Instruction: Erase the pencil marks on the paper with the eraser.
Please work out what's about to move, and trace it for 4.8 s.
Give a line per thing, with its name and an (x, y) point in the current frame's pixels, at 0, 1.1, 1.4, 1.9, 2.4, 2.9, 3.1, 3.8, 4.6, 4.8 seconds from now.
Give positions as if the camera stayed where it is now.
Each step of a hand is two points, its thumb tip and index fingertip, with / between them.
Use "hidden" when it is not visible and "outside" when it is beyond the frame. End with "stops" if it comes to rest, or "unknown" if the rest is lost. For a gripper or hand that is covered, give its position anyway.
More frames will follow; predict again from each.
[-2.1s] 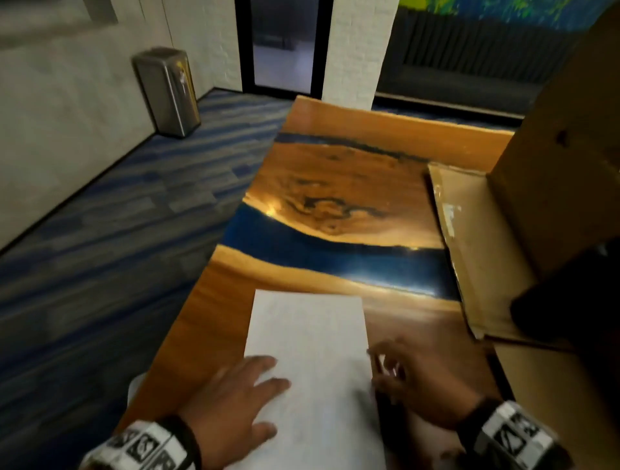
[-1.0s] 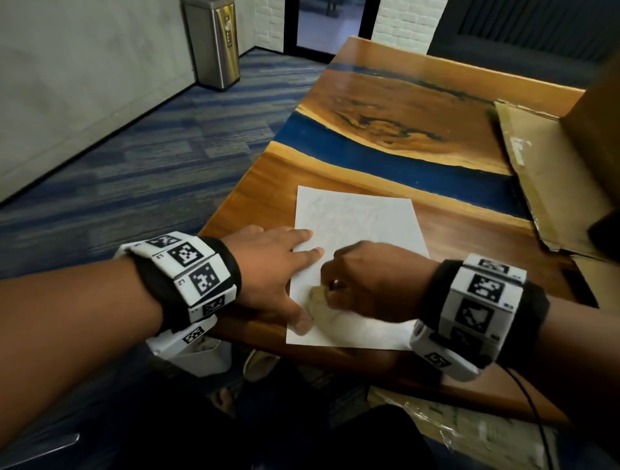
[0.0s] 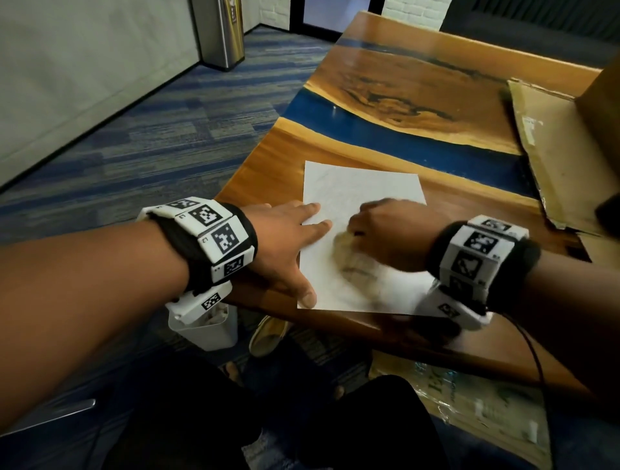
white paper sheet with pencil marks: (366, 233) (366, 233) (366, 233) (366, 233) (366, 233) (366, 233) (367, 234) (363, 234) (346, 230) (344, 230)
small yellowish eraser: (351, 237) (359, 245) (340, 267) (363, 249) (343, 281) (373, 244) (346, 291) (380, 244) (343, 265) (366, 234)
left hand: (313, 302)/(329, 218) (311, 306)/(333, 222) (310, 307)/(335, 223) (311, 309)/(346, 234) (310, 309)/(344, 236) (307, 310)/(347, 235) (309, 310)/(350, 235) (346, 296)/(345, 237) (322, 293)/(335, 236) (321, 294)/(338, 232)
right hand: (349, 241)/(355, 243) (358, 246)/(354, 239) (345, 264)/(337, 257) (364, 248)/(357, 242) (347, 280)/(333, 271) (376, 242)/(367, 236) (351, 291)/(338, 282) (392, 241)/(378, 235) (352, 265)/(336, 254) (373, 232)/(364, 227)

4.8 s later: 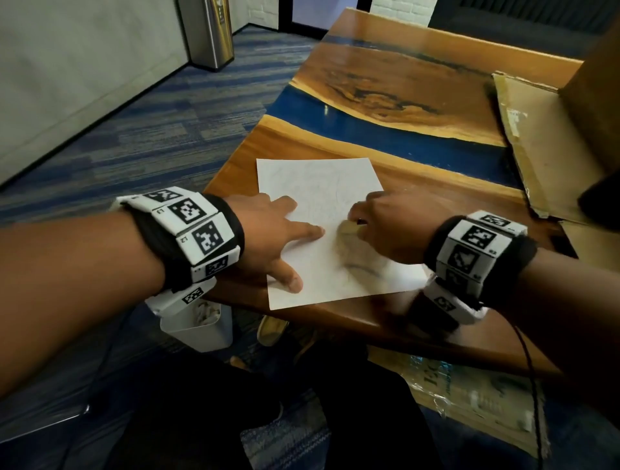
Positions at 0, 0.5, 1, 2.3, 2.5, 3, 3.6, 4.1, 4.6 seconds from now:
white paper sheet with pencil marks: (329, 225) (313, 222) (282, 216) (270, 217) (264, 210) stops
small yellowish eraser: (350, 227) (305, 264) (298, 219) (266, 256) (294, 211) (274, 235) (277, 244) (285, 238) (287, 238)
left hand: (305, 287)/(322, 226) (281, 284)/(309, 222) (249, 279)/(280, 212) (256, 275)/(272, 214) (250, 270)/(265, 208) (250, 270)/(271, 208) (251, 272)/(277, 208) (249, 272)/(275, 207) (251, 273)/(280, 209)
right hand: (357, 225)/(349, 220) (316, 262)/(301, 257) (301, 218)/(292, 210) (266, 262)/(259, 257) (296, 211)/(287, 206) (276, 231)/(266, 232) (279, 239)/(266, 238) (290, 232)/(274, 226) (288, 236)/(275, 232)

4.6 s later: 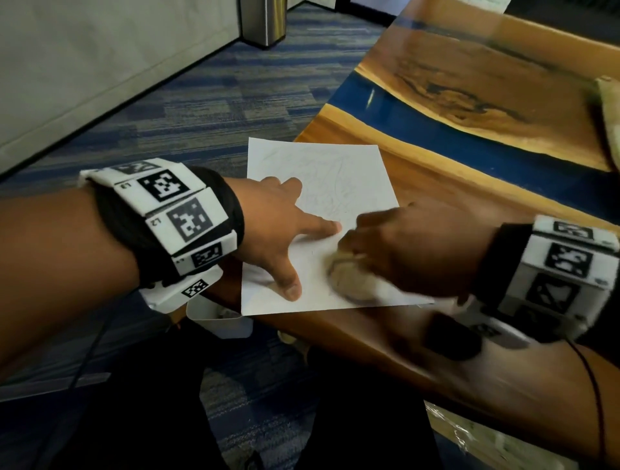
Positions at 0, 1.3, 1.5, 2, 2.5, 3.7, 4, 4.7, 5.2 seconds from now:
small yellowish eraser: (349, 260) (346, 283) (375, 241) (345, 286) (371, 252) (385, 230) (371, 258) (376, 244) (362, 276)
left hand: (303, 294)/(340, 220) (320, 305)/(350, 223) (320, 305)/(350, 224) (320, 305)/(353, 222) (313, 307)/(356, 224) (333, 302)/(349, 225) (325, 308)/(356, 227) (324, 308)/(357, 227) (325, 307)/(361, 227)
right hand: (353, 259)/(335, 249) (357, 290)/(335, 271) (381, 244)/(362, 228) (355, 287)/(330, 272) (381, 255)/(359, 239) (393, 232)/(381, 222) (376, 260)/(363, 246) (388, 248)/(364, 233) (380, 277)/(349, 261)

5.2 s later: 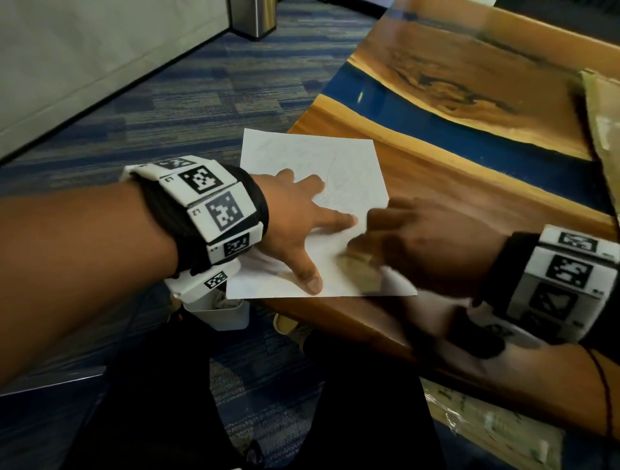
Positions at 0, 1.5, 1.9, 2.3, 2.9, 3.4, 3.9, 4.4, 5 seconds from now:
small yellowish eraser: (357, 260) (358, 265) (358, 269) (387, 236) (365, 271) (369, 257) (376, 254) (365, 289) (366, 291)
left hand: (322, 289)/(356, 214) (340, 294)/(360, 213) (341, 292)/(365, 214) (338, 292)/(363, 215) (341, 301)/(361, 222) (338, 301)/(366, 220) stops
right hand: (375, 261)/(345, 246) (374, 270)/(351, 254) (377, 271)/(350, 255) (395, 236)/(371, 221) (375, 274)/(351, 254) (378, 265)/(356, 249) (387, 255)/(360, 239) (390, 298)/(356, 285) (388, 302)/(357, 284)

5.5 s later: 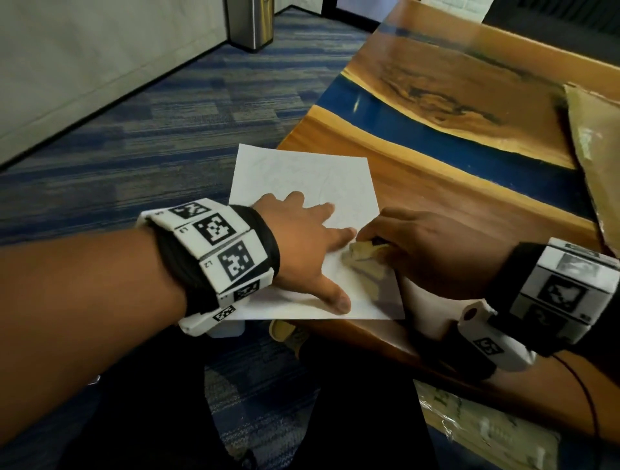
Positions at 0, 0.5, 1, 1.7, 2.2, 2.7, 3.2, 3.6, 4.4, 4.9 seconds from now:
white paper sheet with pencil marks: (306, 229) (325, 245) (327, 240) (330, 238) (335, 240) (338, 243) (358, 232) (360, 239) (368, 244) (368, 245)
small yellowish eraser: (366, 250) (353, 269) (378, 256) (367, 281) (375, 234) (335, 278) (352, 259) (322, 274) (347, 229) (314, 249)
left hand: (353, 308)/(357, 231) (309, 302)/(335, 222) (311, 295)/(337, 219) (318, 303)/(343, 224) (326, 307)/(348, 225) (329, 309)/(348, 230) (327, 293)/(316, 210) (317, 304)/(316, 213) stops
right hand: (376, 248)/(356, 236) (360, 273)/(340, 260) (386, 256)/(365, 243) (376, 285)/(353, 269) (381, 235)/(367, 221) (350, 282)/(332, 273) (358, 263)/(349, 253) (334, 280)/(316, 265) (351, 231)/(336, 219) (319, 254)/(305, 239)

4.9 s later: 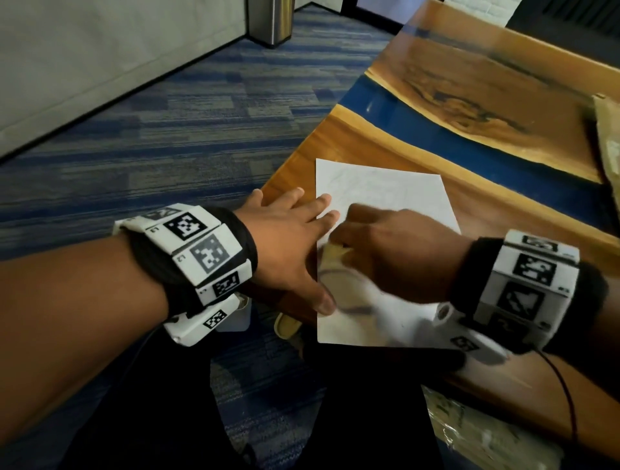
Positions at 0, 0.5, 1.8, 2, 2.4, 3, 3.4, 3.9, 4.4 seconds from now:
white paper sheet with pencil marks: (391, 250) (393, 251) (385, 266) (383, 268) (382, 270) (382, 274) (378, 278) stops
small yellowish eraser: (336, 251) (360, 221) (361, 246) (350, 254) (348, 272) (388, 231) (362, 264) (369, 258) (387, 248)
left hand: (335, 311)/(337, 213) (334, 308)/(334, 209) (332, 308)/(339, 219) (325, 309)/(337, 220) (323, 309)/(337, 221) (344, 298)/(342, 221) (337, 309)/(354, 223) stops
right hand: (342, 257)/(327, 240) (363, 224)/(353, 210) (365, 249)/(352, 238) (358, 258)/(345, 245) (360, 278)/(342, 266) (395, 235)/(380, 225) (371, 266)/(352, 253) (381, 262)/(358, 244) (394, 250)/(370, 234)

